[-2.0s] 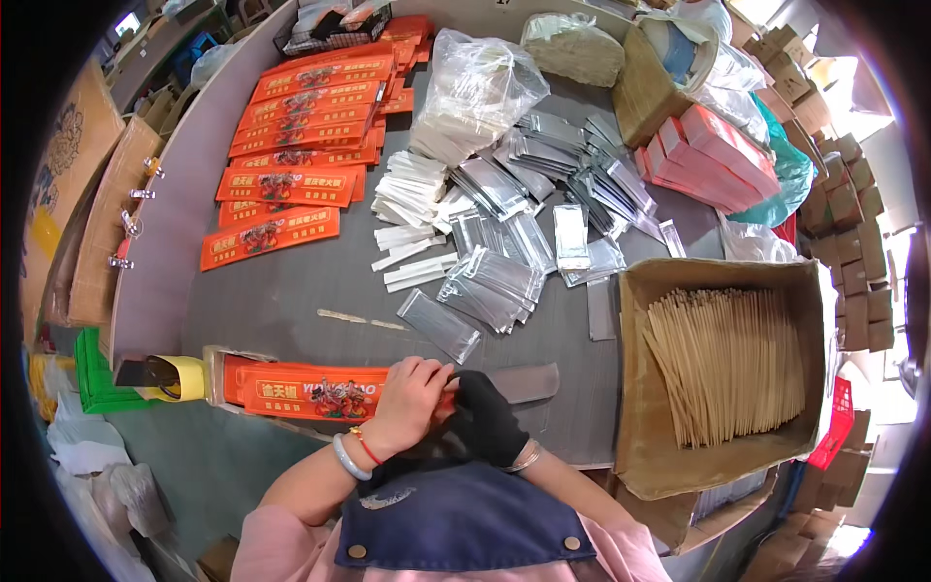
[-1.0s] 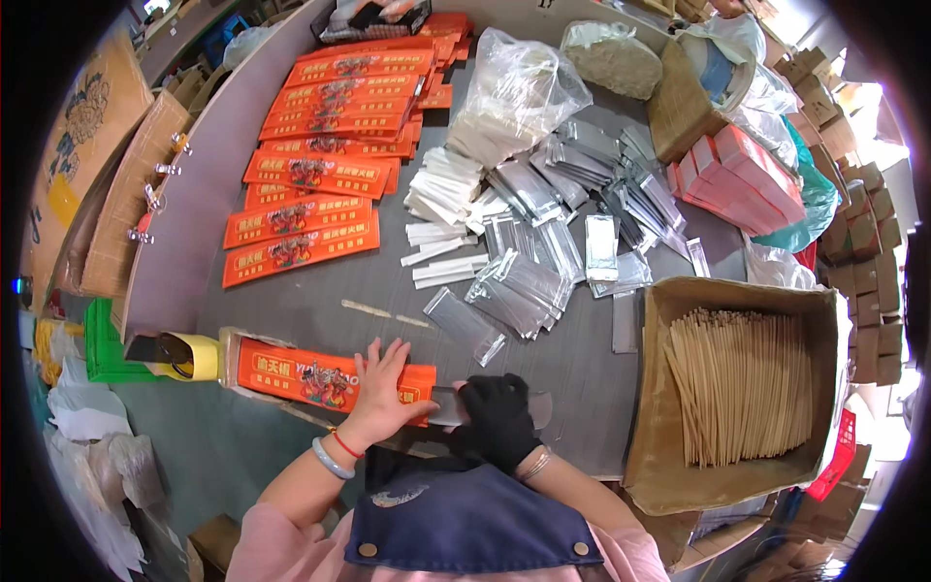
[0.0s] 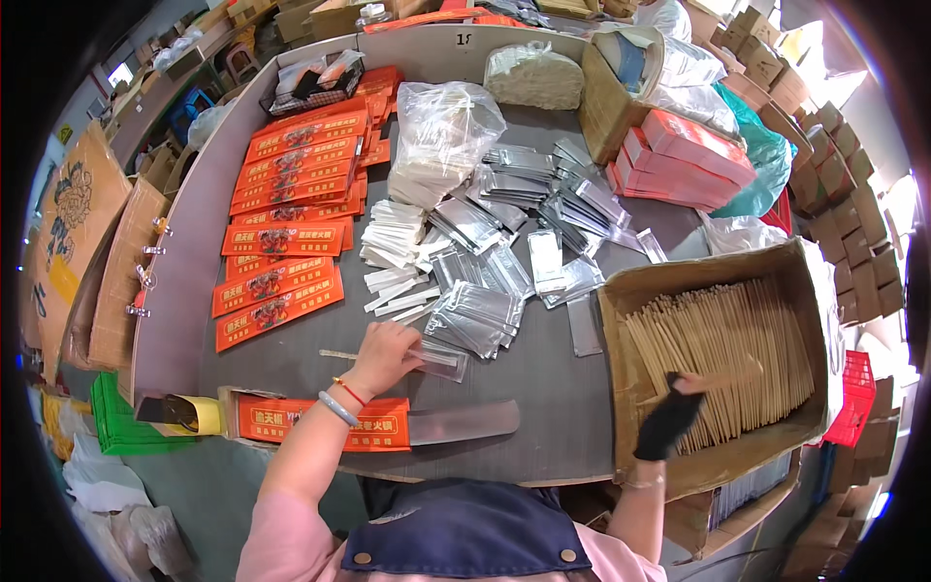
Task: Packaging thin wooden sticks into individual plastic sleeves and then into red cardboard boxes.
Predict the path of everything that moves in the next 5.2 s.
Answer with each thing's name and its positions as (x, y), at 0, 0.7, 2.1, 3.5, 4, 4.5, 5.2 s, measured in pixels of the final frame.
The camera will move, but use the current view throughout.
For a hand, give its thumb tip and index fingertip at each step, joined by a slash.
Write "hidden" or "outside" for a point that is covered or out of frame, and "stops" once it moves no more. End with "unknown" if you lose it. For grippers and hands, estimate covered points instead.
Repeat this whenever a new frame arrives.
curved metal guide scoop: (451, 425) (451, 425) (438, 426) (464, 428) (464, 428) (480, 406) (466, 430)
red printed sleeve: (323, 423) (343, 424) (264, 308) stops
red printed sleeve: hidden hidden (330, 417) (337, 425) (345, 420) (314, 376) (279, 284)
pair of wooden chopsticks: (706, 383) (474, 416) hidden hidden hidden hidden hidden
silver foil packet: (433, 359) (458, 420) hidden hidden hidden hidden hidden
silver foil packet: hidden (429, 353) (429, 353) (455, 428) hidden hidden hidden
white wrapped toothpick: hidden (412, 316) (412, 316) (451, 416) hidden hidden hidden
left hand: (419, 364)/(417, 346) (439, 448)/(438, 399) (420, 418)/(391, 373) (431, 453)/(427, 409) (442, 433)/(440, 388) (413, 412)/(416, 407) (417, 428)/(382, 379)
right hand: (676, 378)/(675, 374) (492, 424)/(484, 410) (449, 442)/(450, 400) (496, 431)/(481, 420) (451, 425)/(459, 407) (491, 439)/(502, 398) (466, 454)/(474, 411)

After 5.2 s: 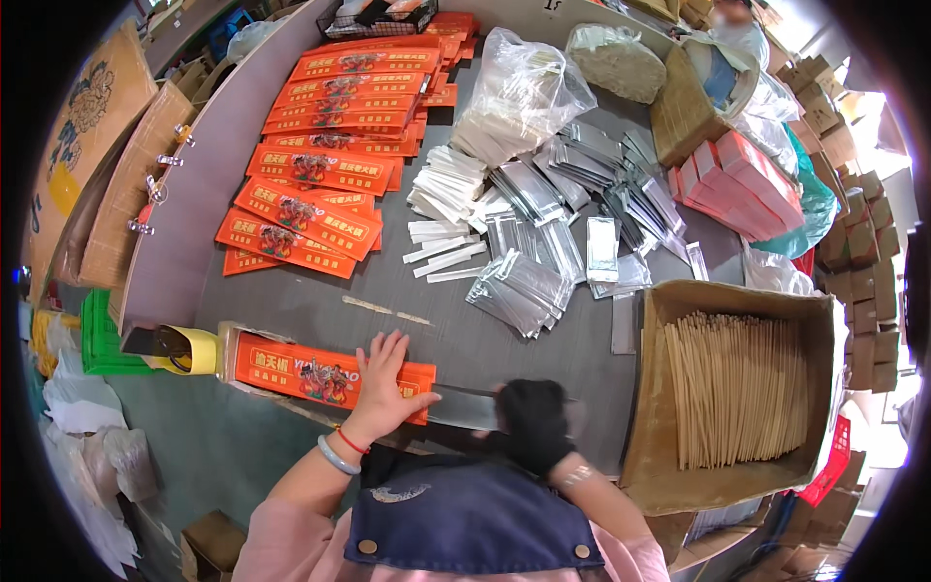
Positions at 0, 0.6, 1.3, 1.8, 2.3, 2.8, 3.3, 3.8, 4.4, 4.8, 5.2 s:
curved metal guide scoop: (492, 412) (486, 403) (486, 403) (486, 403) (493, 392) (520, 396) (475, 403) (498, 398) stops
red printed sleeve: (335, 378) (335, 378) (335, 378) (355, 385) (365, 385) (297, 230) stops
pair of wooden chopsticks: hidden (672, 384) (661, 374) (501, 402) hidden hidden hidden hidden hidden hidden hidden
pair of wooden chopsticks: hidden hidden hidden hidden hidden hidden hidden (670, 377) (666, 375) (543, 388) (494, 390)
silver foil packet: hidden hidden (513, 356) (475, 404) hidden hidden hidden hidden hidden hidden hidden
silver foil packet: hidden hidden hidden (513, 320) (513, 320) (513, 320) (513, 320) (513, 320) (517, 322) (492, 401) (486, 392)
white wrapped toothpick: (455, 275) (448, 283) (516, 351) hidden hidden hidden hidden hidden hidden hidden hidden
white wrapped toothpick: hidden hidden hidden (437, 279) (437, 279) (437, 279) (437, 279) (457, 284) (517, 320) (493, 402) (474, 400)
left hand: (435, 399)/(405, 341) (435, 284)/(430, 282) (491, 369)/(493, 346) (451, 425)/(456, 379) (457, 410)/(477, 388) (434, 401)/(402, 345) (433, 380)/(413, 331) (440, 299)/(436, 297) (494, 323)/(495, 307) (453, 417)/(458, 384) (446, 421)/(457, 371)
right hand: (483, 435)/(500, 391) (671, 414)/(686, 412) (665, 399)/(664, 394) (509, 412)/(504, 397) (485, 423)/(502, 383) (527, 427)/(550, 385) (461, 425)/(476, 378) (668, 411)/(677, 411) (666, 410)/(676, 403) (587, 407)/(582, 393) (530, 400)/(534, 386)

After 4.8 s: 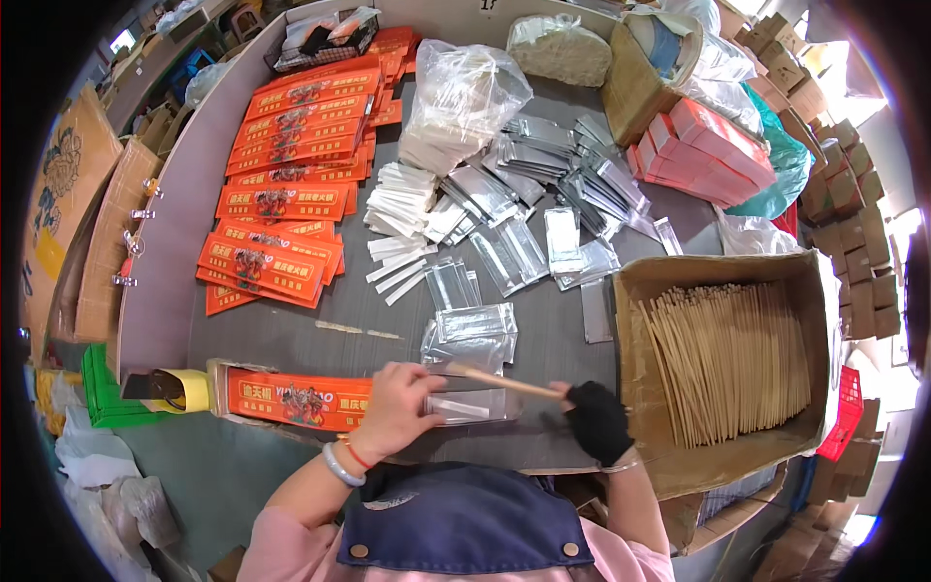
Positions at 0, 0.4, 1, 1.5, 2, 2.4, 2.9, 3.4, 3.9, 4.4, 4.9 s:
curved metal guide scoop: (465, 407) (465, 407) (515, 375) (486, 415) (459, 406) (459, 406) (459, 406) (459, 406) (459, 406) (520, 376) (484, 413)
red printed sleeve: (320, 402) (336, 402) (304, 290) (264, 264) stops
red printed sleeve: hidden hidden (319, 402) (319, 402) (319, 402) (319, 402) (319, 402) (326, 398) (362, 399) (307, 308) (257, 316)
pair of wooden chopsticks: (524, 387) (476, 394) hidden hidden hidden hidden hidden hidden hidden hidden hidden
pair of wooden chopsticks: hidden hidden hidden hidden hidden (663, 358) (649, 360) (535, 408) (470, 395) hidden hidden
silver foil packet: (476, 322) (476, 322) (476, 322) (476, 322) (476, 322) (476, 322) (486, 328) (472, 404) (474, 396) hidden hidden
white wrapped toothpick: (406, 288) (406, 288) (406, 288) (406, 288) (412, 283) (409, 273) (478, 326) (467, 400) hidden hidden hidden
left hand: (437, 426)/(436, 392) (431, 430)/(433, 380) (364, 345)/(370, 329) (421, 411)/(384, 360) (404, 298)/(396, 288) (407, 294)/(403, 293) (465, 336)/(459, 326) (424, 427)/(422, 387) (435, 418)/(445, 376) (367, 347)/(376, 330) (420, 411)/(379, 358)
right hand: (571, 401)/(563, 388) (513, 400)/(515, 387) (516, 410)/(539, 372) (489, 438)/(502, 394) (632, 376)/(652, 367) (671, 392)/(675, 392) (652, 397)/(662, 387) (561, 410)/(553, 399) (478, 404)/(483, 383) (518, 410)/(543, 370) (487, 434)/(502, 392)

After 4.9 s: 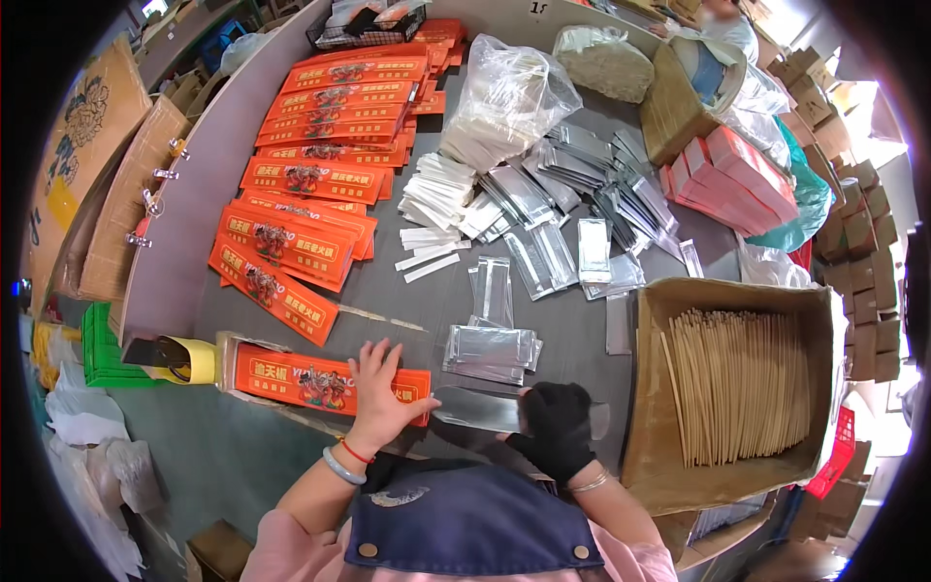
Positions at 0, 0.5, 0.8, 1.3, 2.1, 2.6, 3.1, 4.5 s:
curved metal guide scoop: (503, 413) (492, 403) (492, 403) (492, 403) (492, 403) (492, 403) (542, 380) (470, 402)
red printed sleeve: (332, 386) (332, 386) (332, 386) (332, 386) (330, 384) (367, 389) (301, 278) (271, 274)
pair of wooden chopsticks: hidden (673, 384) (655, 388) (655, 389) (535, 408) (492, 398) hidden hidden
silver foil packet: (487, 346) (487, 346) (487, 346) (484, 336) (482, 405) (493, 400) hidden hidden
white wrapped toothpick: (431, 268) (435, 264) (452, 290) (481, 336) (479, 404) hidden hidden hidden
left hand: (435, 405)/(397, 348) (419, 282)/(412, 270) (455, 335)/(452, 327) (459, 339)/(470, 317) (426, 422)/(430, 379) (456, 422)/(473, 376) (399, 346)/(402, 317) (462, 329)/(460, 321)
right hand: (501, 434)/(520, 394) (660, 393)/(685, 386) (659, 407)/(670, 404) (648, 400)/(663, 402) (572, 420)/(567, 405) (501, 411)/(505, 389) (542, 415)/(566, 380) (673, 401)/(682, 395)

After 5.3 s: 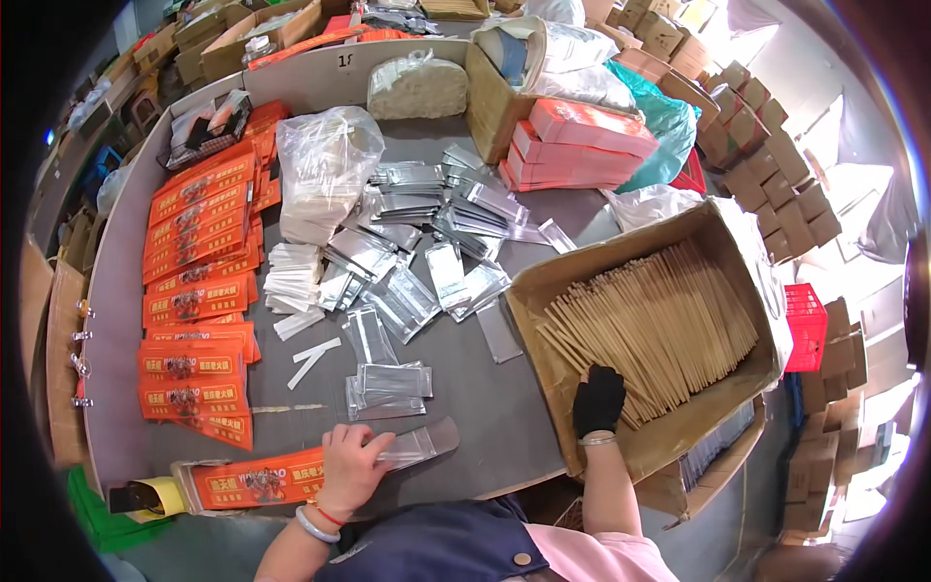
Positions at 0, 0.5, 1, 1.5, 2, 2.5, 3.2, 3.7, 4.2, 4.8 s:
curved metal guide scoop: (410, 448) (410, 448) (410, 448) (418, 443) (428, 440) (380, 461) (402, 448) stops
red printed sleeve: (276, 480) (274, 480) (301, 472) (294, 474) (195, 380) stops
red printed sleeve: hidden hidden hidden hidden (274, 481) (274, 481) (274, 481) (274, 481) (274, 481) (303, 473)
pair of wooden chopsticks: (579, 367) (447, 441) hidden hidden hidden hidden hidden hidden hidden hidden
pair of wooden chopsticks: hidden hidden hidden hidden hidden hidden (562, 370) (631, 353) (442, 407) (413, 439)
silver foil packet: (396, 381) (396, 381) (396, 381) (396, 381) (396, 381) (396, 381) (396, 381) (399, 381) (404, 451) (413, 442)
white wrapped toothpick: (305, 370) (305, 370) (305, 370) (305, 370) (305, 370) (305, 370) (311, 382) (395, 388) (402, 448) hidden
left hand: (389, 464)/(385, 449) (361, 488)/(341, 446) (386, 474)/(373, 429) (378, 461)/(381, 450) (360, 466)/(308, 430) (329, 446)/(300, 411) (295, 392)/(296, 390) (382, 393)/(380, 380) (393, 463)/(387, 444) (388, 477)/(373, 433)
right hand: (585, 376)/(590, 375) (453, 444)/(437, 432) (397, 459)/(395, 444) (413, 460)/(407, 419) (440, 459)/(439, 415) (408, 444)/(411, 400) (571, 376)/(575, 376) (590, 366)/(587, 360) (490, 415)/(478, 400) (433, 442)/(429, 422)

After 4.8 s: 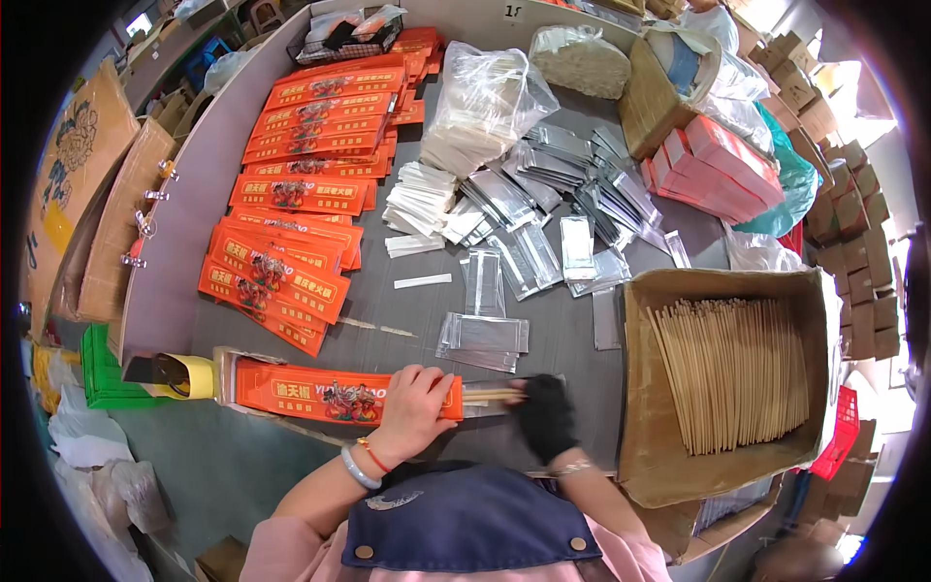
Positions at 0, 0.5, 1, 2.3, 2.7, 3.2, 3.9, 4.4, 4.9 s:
red printed sleeve: (358, 396) (325, 357) (264, 283) stops
wooden chopstick: hidden hidden hidden hidden (645, 367) (642, 366) (582, 538) hidden hidden
white wrapped toothpick: (422, 281) (422, 281) (422, 281) (408, 299) (417, 331) (428, 338) (448, 356) (457, 342) (483, 331)
left hand: (448, 425)/(451, 378) (419, 391)/(425, 382) (432, 407)/(393, 358) (389, 304)/(387, 303) (389, 333)/(392, 331) (404, 338)/(405, 337) (421, 348)/(419, 348) (455, 343)/(454, 337) (468, 348)/(473, 317)
right hand: (503, 405)/(507, 385) (509, 413)/(523, 373) (517, 431)/(529, 388) (659, 378)/(667, 378) (665, 381)/(668, 383) (662, 377)/(667, 379) (579, 546)/(584, 541) (645, 402)/(659, 398) (643, 400)/(649, 399)

